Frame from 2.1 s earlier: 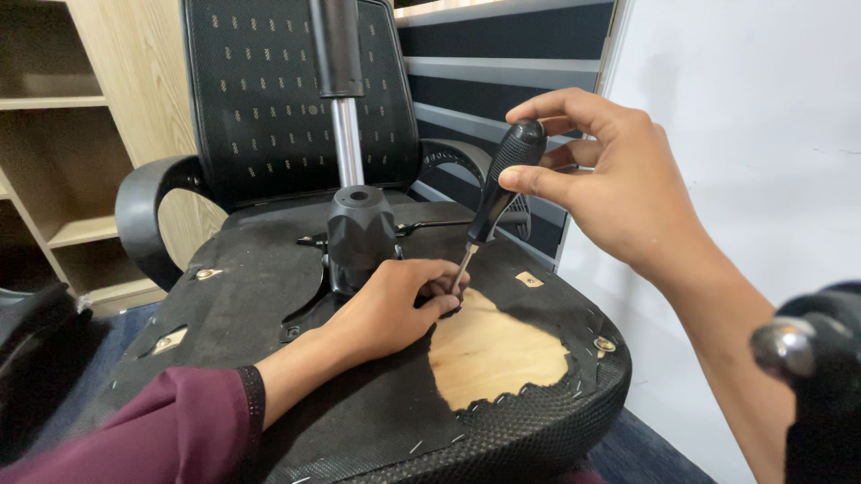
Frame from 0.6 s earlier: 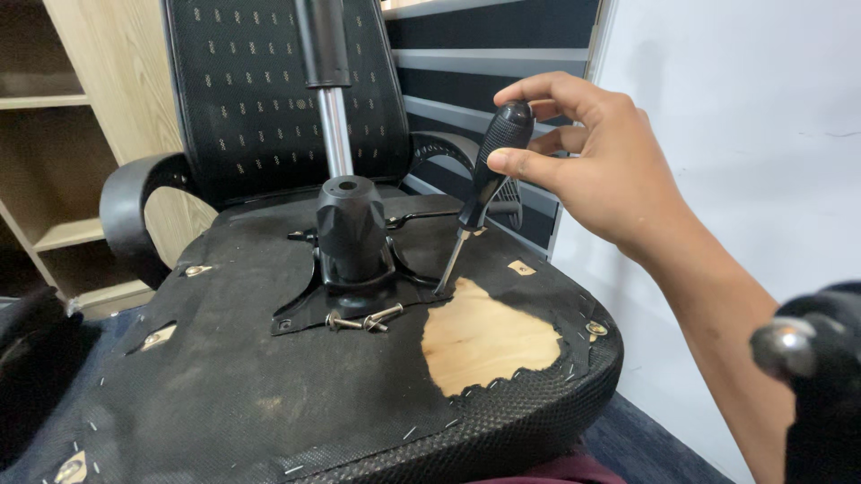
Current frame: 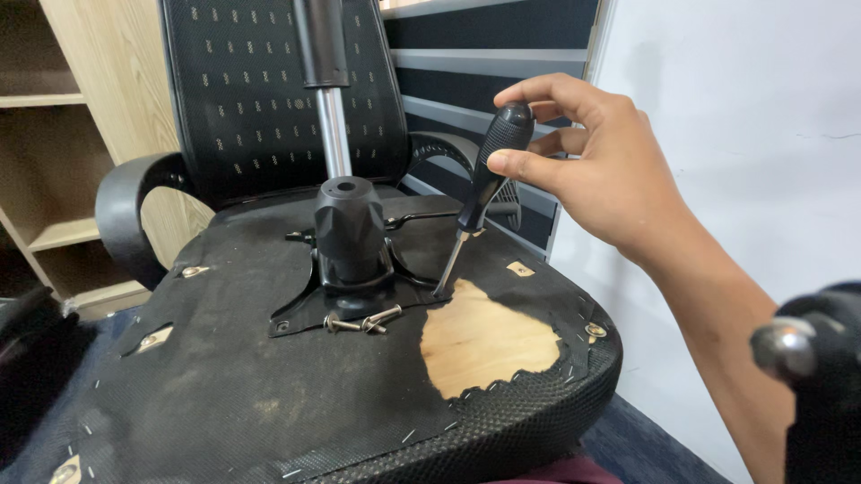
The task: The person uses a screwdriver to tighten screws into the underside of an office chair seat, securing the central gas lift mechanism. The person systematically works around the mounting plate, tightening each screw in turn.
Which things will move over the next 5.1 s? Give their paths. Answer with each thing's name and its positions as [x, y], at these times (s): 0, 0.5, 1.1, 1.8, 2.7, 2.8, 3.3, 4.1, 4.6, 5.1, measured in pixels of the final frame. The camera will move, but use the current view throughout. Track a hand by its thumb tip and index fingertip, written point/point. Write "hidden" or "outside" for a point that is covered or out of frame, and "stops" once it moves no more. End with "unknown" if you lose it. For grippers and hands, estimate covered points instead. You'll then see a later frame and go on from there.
left hand: [68, 3]/[163, 9] outside [324, 78]/[351, 72] [436, 265]/[456, 261] [442, 278]/[452, 276] stops
right hand: [494, 164]/[501, 108] [493, 168]/[501, 110] [495, 166]/[503, 108] [497, 156]/[510, 94] [491, 146]/[497, 76] [493, 150]/[493, 87] [485, 149]/[493, 82] [465, 172]/[479, 103] [469, 166]/[484, 100] [490, 151]/[489, 94]

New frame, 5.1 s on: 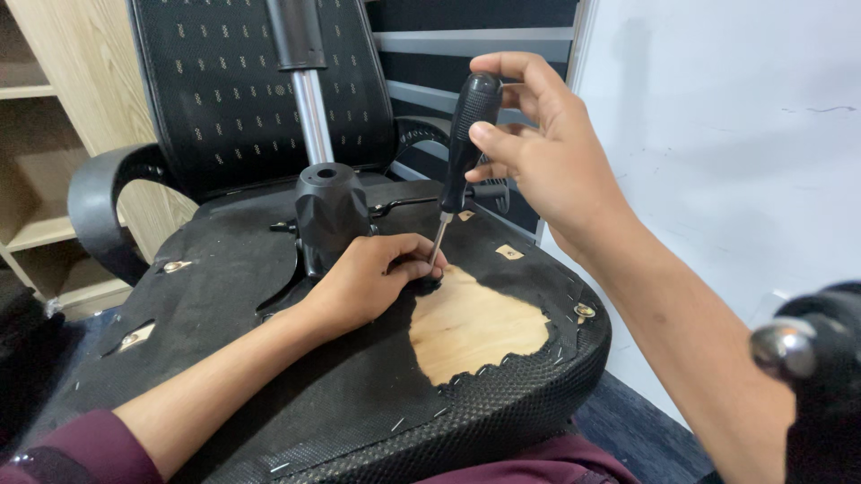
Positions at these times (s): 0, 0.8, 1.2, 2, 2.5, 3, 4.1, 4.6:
right hand: [469, 127]/[467, 65] [450, 147]/[474, 65] [471, 141]/[473, 66] [459, 139]/[473, 82] [479, 125]/[484, 55] [469, 125]/[487, 64] [470, 123]/[504, 67] [472, 120]/[501, 69]

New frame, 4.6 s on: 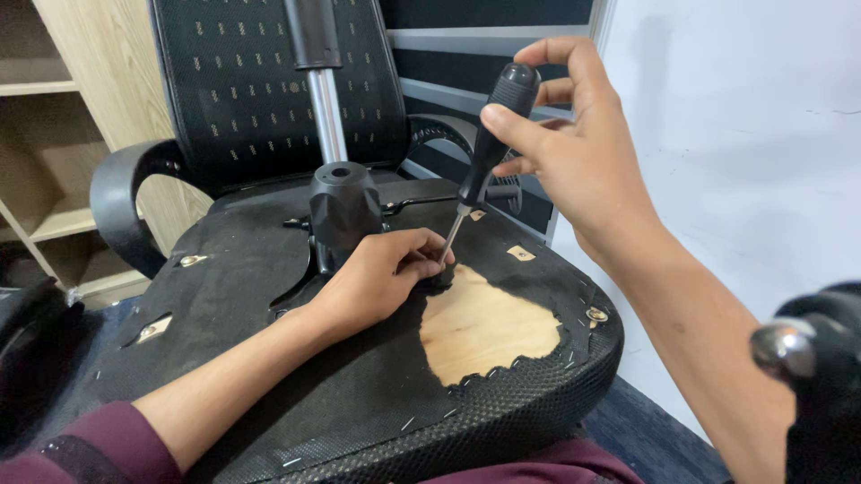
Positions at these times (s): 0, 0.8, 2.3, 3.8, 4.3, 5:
right hand: [490, 117]/[520, 65] [478, 128]/[491, 70] [500, 130]/[523, 61] [504, 121]/[516, 82] [509, 122]/[516, 72] [495, 137]/[518, 78]

